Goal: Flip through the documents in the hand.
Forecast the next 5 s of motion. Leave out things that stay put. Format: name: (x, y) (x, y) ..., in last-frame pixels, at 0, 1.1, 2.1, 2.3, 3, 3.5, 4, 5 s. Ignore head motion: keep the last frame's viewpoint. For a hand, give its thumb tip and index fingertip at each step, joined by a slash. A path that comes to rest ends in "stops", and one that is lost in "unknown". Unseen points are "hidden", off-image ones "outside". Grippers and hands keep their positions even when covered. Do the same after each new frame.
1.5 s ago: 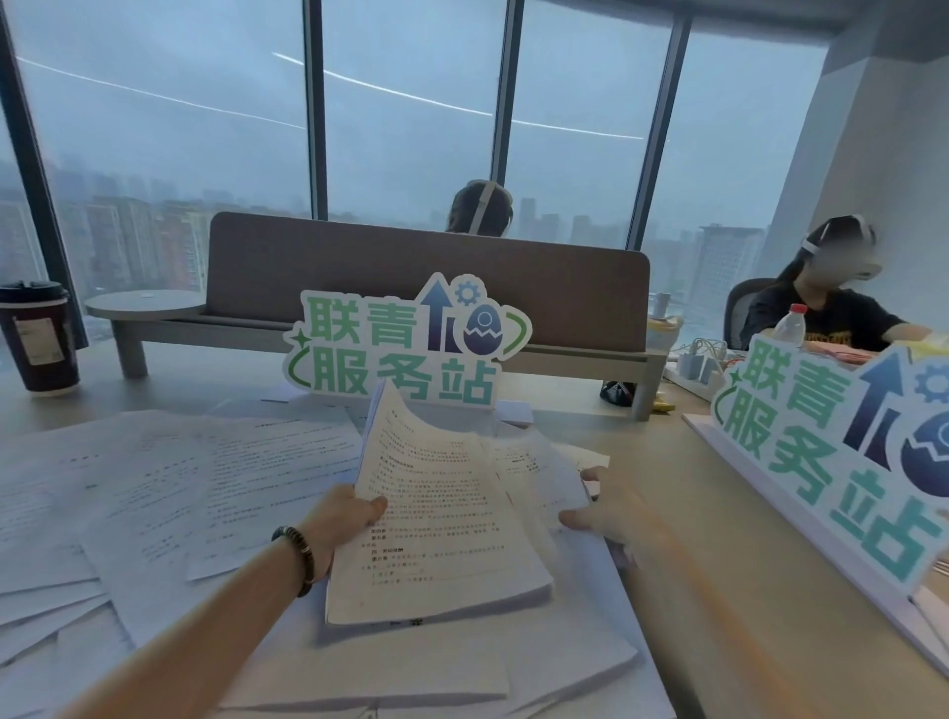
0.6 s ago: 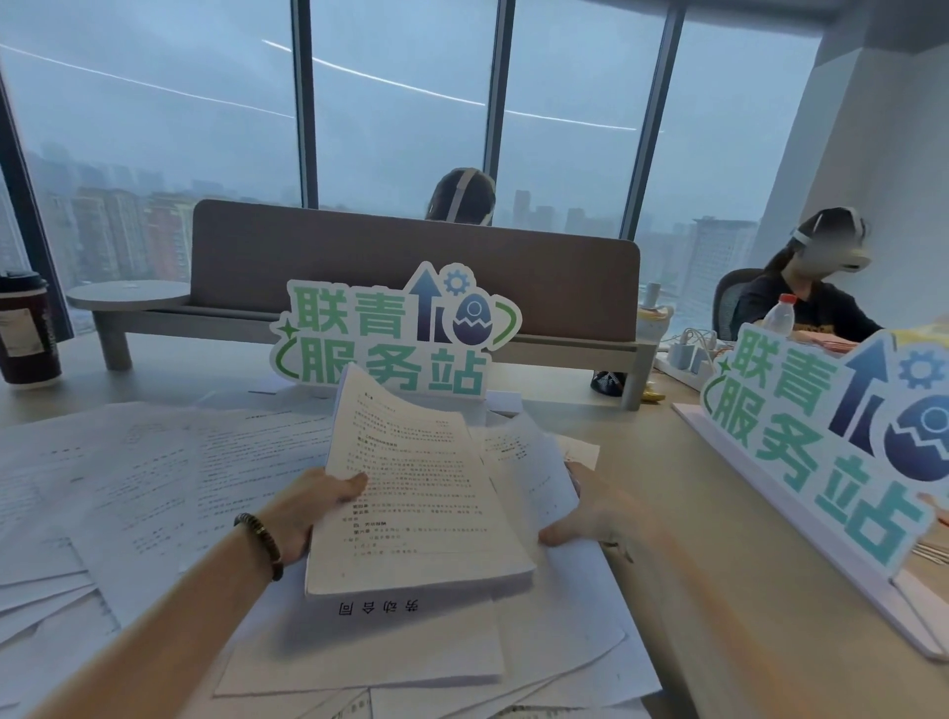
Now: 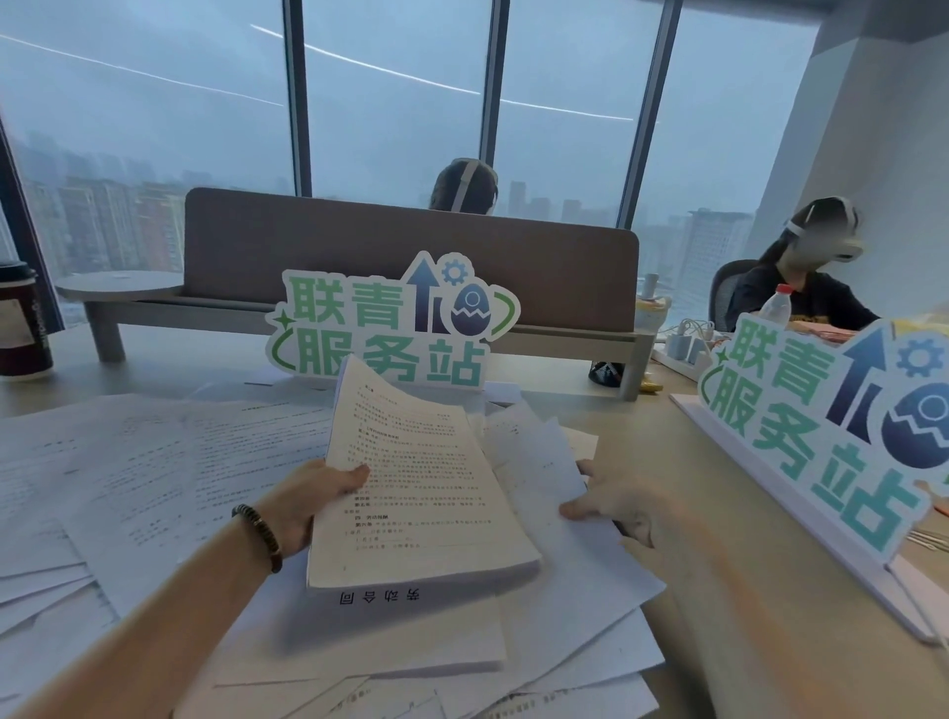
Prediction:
stack of printed documents: (415, 489) (419, 498) (450, 481) (441, 468) (445, 341) (432, 404) stops
loose printed form sheets: (552, 534) (576, 394) (465, 487) (452, 475) (452, 340) (438, 404) (435, 404) (430, 407)
left hand: (368, 475)/(381, 475) (374, 484)/(384, 480) (398, 472)/(409, 458) (388, 462)/(402, 450) (385, 356)/(390, 340) (386, 416)/(389, 412) (380, 421)/(394, 412) (373, 422)/(393, 411)
right hand: (560, 521)/(554, 484) (574, 306)/(555, 330) (536, 436)/(533, 455) (533, 451)/(521, 463) (528, 367)/(543, 327) (490, 441)/(516, 405) (509, 289)/(586, 193) (513, 293)/(497, 249)

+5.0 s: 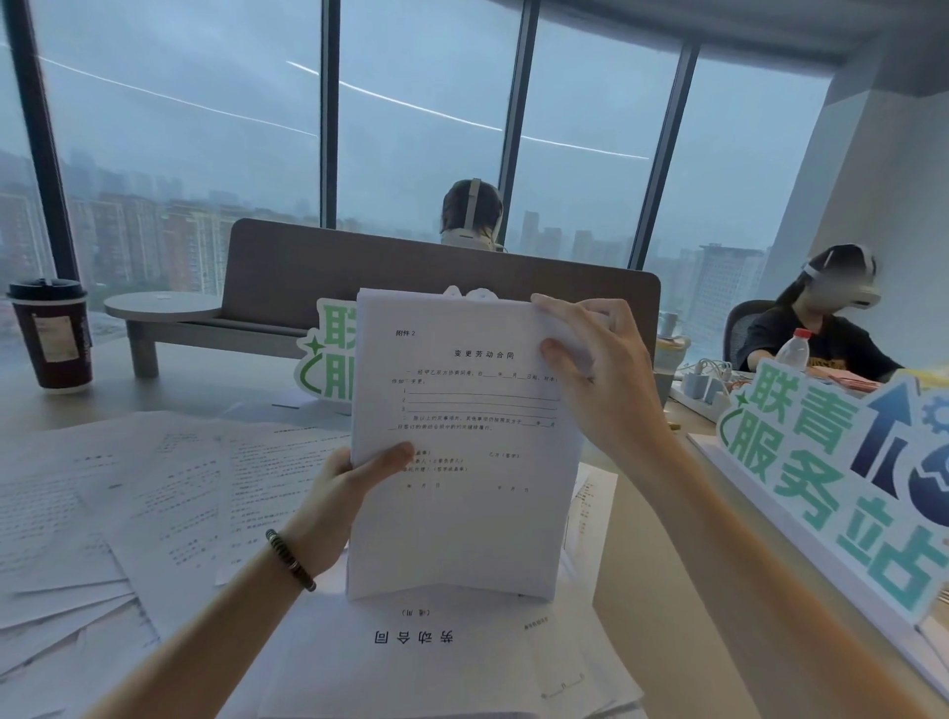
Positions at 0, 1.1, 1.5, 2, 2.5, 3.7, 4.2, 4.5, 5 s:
stack of printed documents: (463, 445) (423, 513) (430, 525) (441, 517) (419, 513) (410, 502) (409, 500) (410, 501) (415, 510)
loose printed form sheets: (467, 445) (423, 513) (430, 525) (441, 517) (419, 513) (410, 502) (409, 500) (410, 501) (415, 510)
loose text sheets: hidden hidden (566, 596) (572, 598) (580, 574) (561, 567) (563, 558) (573, 566) (576, 570)
left hand: (416, 458)/(428, 445) (382, 481)/(392, 499) (382, 498)/(384, 517) (397, 491)/(394, 511) (369, 496)/(372, 506) (362, 481)/(369, 486) (362, 479)/(371, 483) (364, 480)/(375, 483) (379, 497)/(387, 494)
right hand: (550, 339)/(537, 297) (521, 483)/(526, 497) (529, 519)/(550, 494) (526, 532)/(560, 496) (564, 524)/(583, 515) (570, 557)/(564, 482) (575, 533)/(579, 519) (566, 524)/(576, 542) (581, 542)/(576, 543)

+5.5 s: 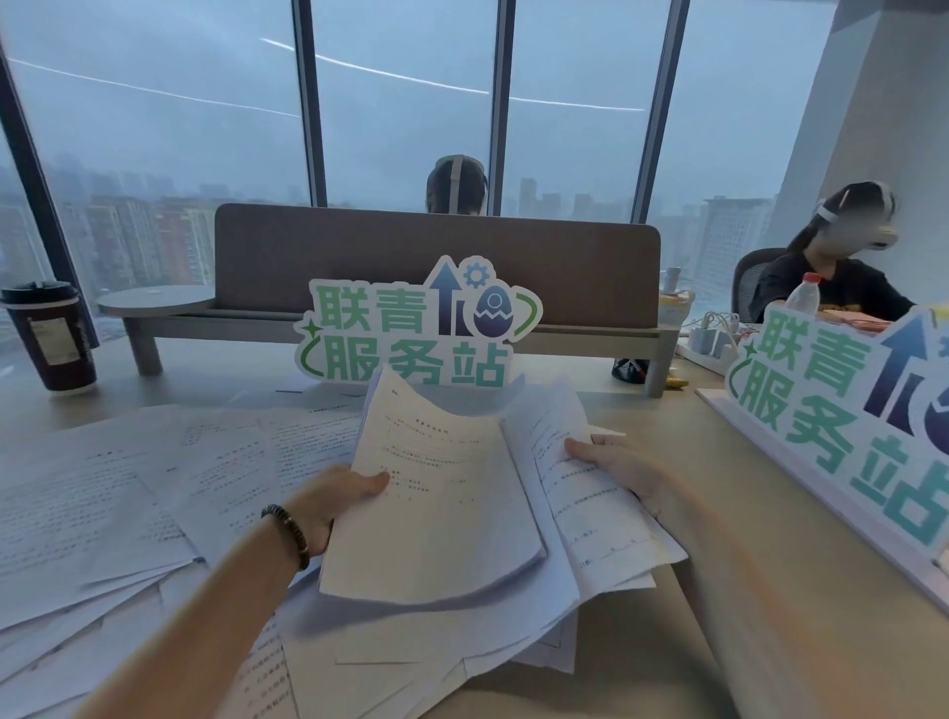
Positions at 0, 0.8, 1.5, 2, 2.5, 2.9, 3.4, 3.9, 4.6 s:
stack of printed documents: (430, 501) (436, 474) (469, 410) (469, 398) (473, 402) (471, 391) (471, 402) (434, 500) (451, 496)
loose text sheets: (586, 497) (504, 475) (472, 410) (471, 397) (473, 402) (471, 391) (471, 402) (434, 499) (452, 496)
contract sheets with title cover: (469, 576) (469, 576) (469, 576) (469, 576) (469, 576) (469, 576) (469, 576) (469, 576) (542, 548)
left hand: (390, 482)/(399, 484) (387, 426)/(405, 444) (409, 410)/(421, 410) (416, 414)/(430, 412) (427, 433)/(434, 422) (421, 420)/(427, 420) (420, 421)/(434, 422) (387, 478)/(389, 499) (405, 478)/(407, 494)
right hand: (558, 446)/(556, 461) (550, 445)/(550, 444) (543, 392)/(536, 400) (527, 422)/(539, 404) (538, 401)/(546, 398) (534, 408)/(559, 359) (536, 426)/(544, 391) (562, 472)/(586, 446) (547, 491)/(593, 439)

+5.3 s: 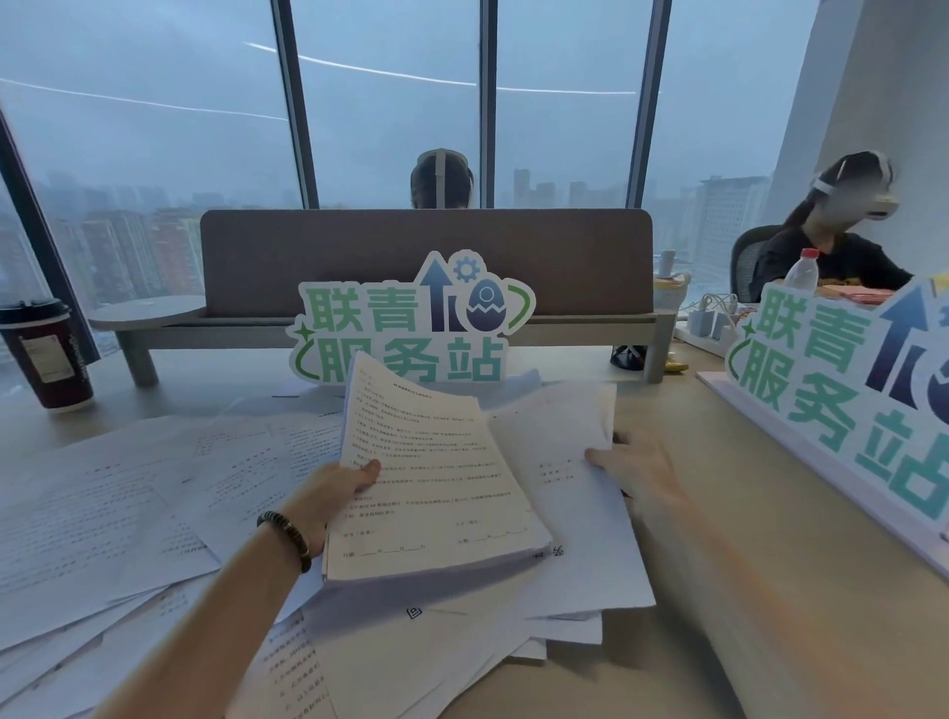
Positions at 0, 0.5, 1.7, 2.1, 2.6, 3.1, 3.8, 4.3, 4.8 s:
stack of printed documents: (430, 482) (430, 481) (419, 510) (413, 468) (460, 450) (465, 359) (468, 396) stops
contract sheets with title cover: (556, 497) (554, 476) (514, 381) (487, 479) (465, 450) (465, 356) (464, 391) (457, 395) (457, 389)
left hand: (380, 470)/(389, 477) (385, 475)/(391, 484) (368, 475)/(385, 476) (408, 431)/(416, 446) (414, 458)/(419, 443) (402, 393)/(410, 379) (414, 414)/(425, 402) (418, 403)/(419, 390) (421, 399)/(425, 387)
right hand: (584, 458)/(589, 450) (557, 432)/(569, 448) (573, 330)/(569, 339) (546, 438)/(557, 438) (537, 429)/(537, 404) (548, 359)/(556, 329) (557, 295)/(623, 215) (576, 238)/(636, 171) (554, 229)/(572, 187)

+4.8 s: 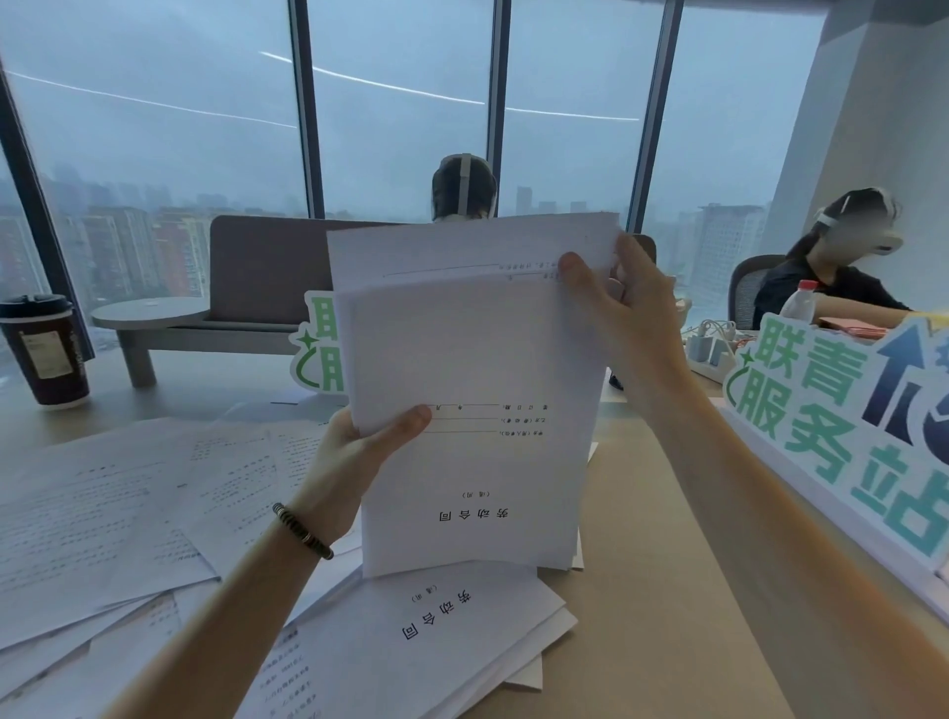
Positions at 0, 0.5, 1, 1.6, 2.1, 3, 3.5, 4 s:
stack of printed documents: (472, 412) (472, 415) (470, 418) (457, 424) (408, 499) (416, 499) (422, 502) (425, 501)
contract sheets with title cover: (472, 412) (472, 415) (470, 418) (457, 424) (408, 499) (416, 499) (422, 502) (425, 501)
contract sheets with title cover: hidden hidden hidden hidden (521, 473) (534, 480) (545, 473) (547, 469)
left hand: (429, 416)/(431, 404) (427, 418)/(435, 408) (427, 434)/(436, 428) (406, 431)/(416, 443) (359, 472)/(358, 496) (367, 474)/(369, 496) (378, 481)/(379, 502) (380, 478)/(379, 499)
right hand: (567, 255)/(585, 216) (551, 292)/(540, 246) (529, 396)/(534, 374) (516, 457)/(525, 427) (544, 483)/(565, 461) (577, 492)/(584, 477) (575, 499)/(585, 477) (563, 481)/(583, 466)

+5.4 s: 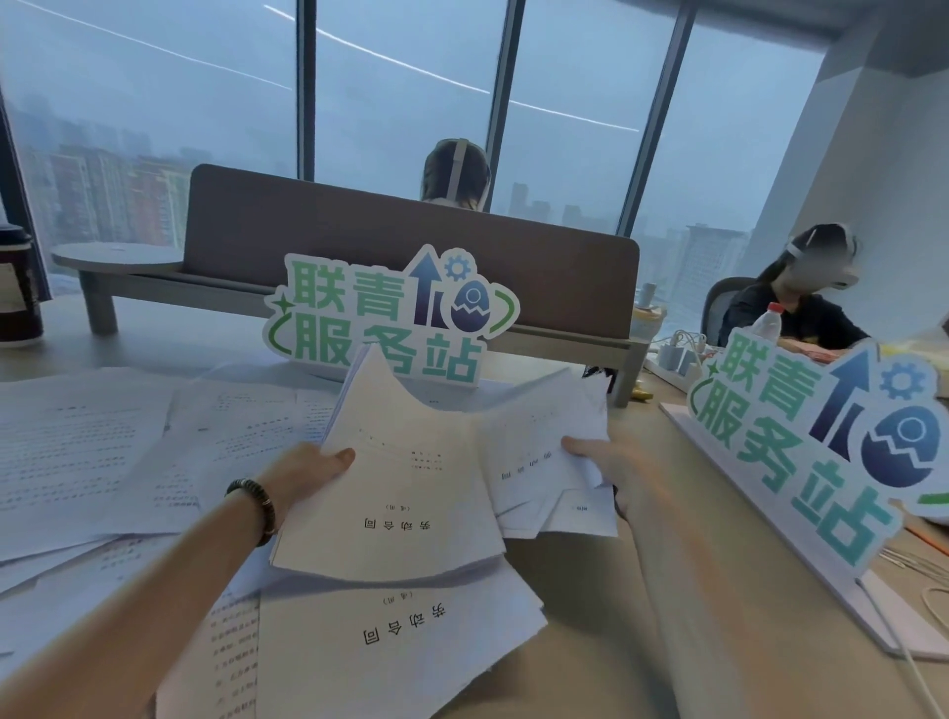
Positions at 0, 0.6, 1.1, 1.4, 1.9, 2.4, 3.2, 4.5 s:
stack of printed documents: (393, 482) (400, 474) (414, 458) (435, 466) (431, 468) (431, 457) (436, 390) (382, 462)
contract sheets with title cover: (541, 445) (534, 356) (474, 442) (458, 457) (446, 465) (438, 452) (441, 390) (382, 462)
left hand: (355, 451)/(351, 471) (359, 448)/(360, 467) (371, 420)/(379, 435) (371, 471)/(376, 475) (381, 433)/(382, 449) (389, 453)/(394, 451) (390, 419)/(399, 409) (331, 450)/(332, 461)
right hand: (555, 442)/(568, 445) (557, 294)/(547, 294) (537, 439)/(533, 449) (528, 461)/(527, 466) (505, 473)/(513, 461) (504, 445)/(500, 448) (489, 419)/(507, 401) (506, 469)/(539, 450)

